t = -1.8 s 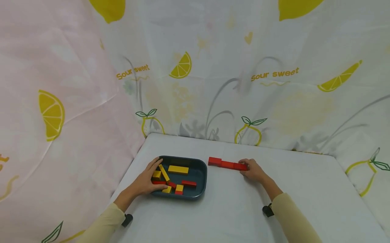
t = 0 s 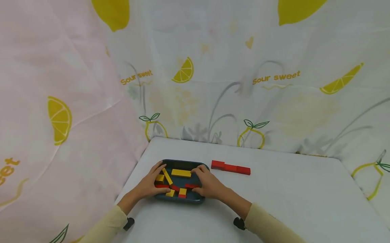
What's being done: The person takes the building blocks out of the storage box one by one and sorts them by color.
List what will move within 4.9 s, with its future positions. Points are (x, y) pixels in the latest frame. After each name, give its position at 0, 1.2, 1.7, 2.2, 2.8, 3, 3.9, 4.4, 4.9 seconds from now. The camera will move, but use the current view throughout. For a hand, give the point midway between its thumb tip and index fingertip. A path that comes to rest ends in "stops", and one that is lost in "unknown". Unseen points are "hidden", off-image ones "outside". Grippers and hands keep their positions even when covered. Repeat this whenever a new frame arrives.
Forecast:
red rectangular block: (191, 186) (190, 182) (189, 176) (187, 177) (188, 178) (188, 180) (201, 174) (218, 172) (249, 166)
right hand: (187, 183) (188, 185) (185, 181) (183, 179) (183, 180) (183, 181) (196, 176) (214, 174) (245, 169)

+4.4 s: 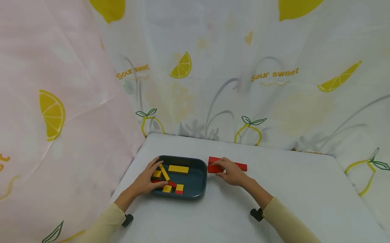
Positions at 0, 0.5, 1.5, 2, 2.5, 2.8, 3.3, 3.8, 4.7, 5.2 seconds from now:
red rectangular block: (215, 169) (246, 163) (254, 169) stops
left hand: (161, 172) (162, 173) (162, 172) (162, 173) (160, 169) stops
right hand: (211, 171) (242, 166) (250, 170) (250, 170) (250, 170) (251, 167) (248, 162) (202, 178) (158, 187) (155, 185)

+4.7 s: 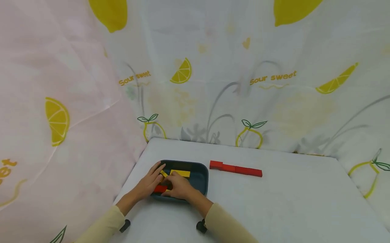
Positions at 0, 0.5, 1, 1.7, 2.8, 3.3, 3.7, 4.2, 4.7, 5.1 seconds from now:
red rectangular block: (160, 189) (161, 188) (162, 185) (162, 179) (166, 177) (187, 174) (214, 173) (243, 172) (267, 169) (273, 174)
right hand: (159, 191) (157, 188) (156, 187) (158, 180) (161, 178) (182, 177) (209, 175) (238, 174) (263, 171) (269, 178)

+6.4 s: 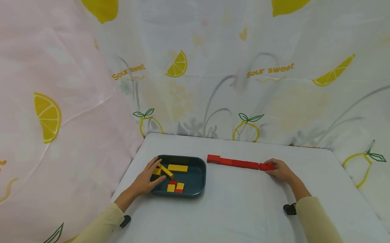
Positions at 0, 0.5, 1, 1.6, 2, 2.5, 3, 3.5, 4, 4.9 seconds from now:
small red cube block: (172, 183) (172, 183) (172, 183) (172, 183) (172, 183) (172, 183) (172, 183) (172, 183) (173, 183) (177, 175)
right hand: (263, 169) (262, 169) (262, 169) (262, 167) (263, 165) (248, 156) (188, 176) (167, 177) (165, 186) (170, 173)

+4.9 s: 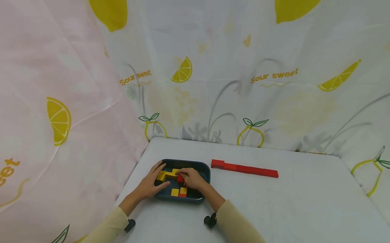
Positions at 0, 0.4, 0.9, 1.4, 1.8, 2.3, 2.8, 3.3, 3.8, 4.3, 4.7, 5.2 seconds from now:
small red cube block: (180, 179) (179, 182) (183, 176) (182, 178) (183, 178) (182, 176) (201, 178) (249, 167) (281, 168) (281, 173) stops
right hand: (174, 176) (173, 181) (175, 180) (172, 180) (174, 180) (175, 179) (195, 179) (243, 169) (274, 170) (277, 176) stops

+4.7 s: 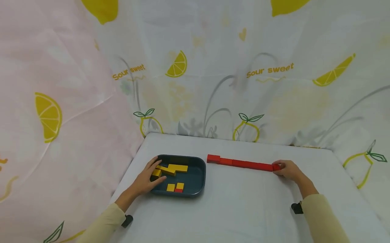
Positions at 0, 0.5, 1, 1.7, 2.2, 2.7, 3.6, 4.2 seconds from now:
right hand: (271, 170) (272, 169) (273, 170) (272, 170) (272, 170) (271, 167) (239, 158) (181, 180)

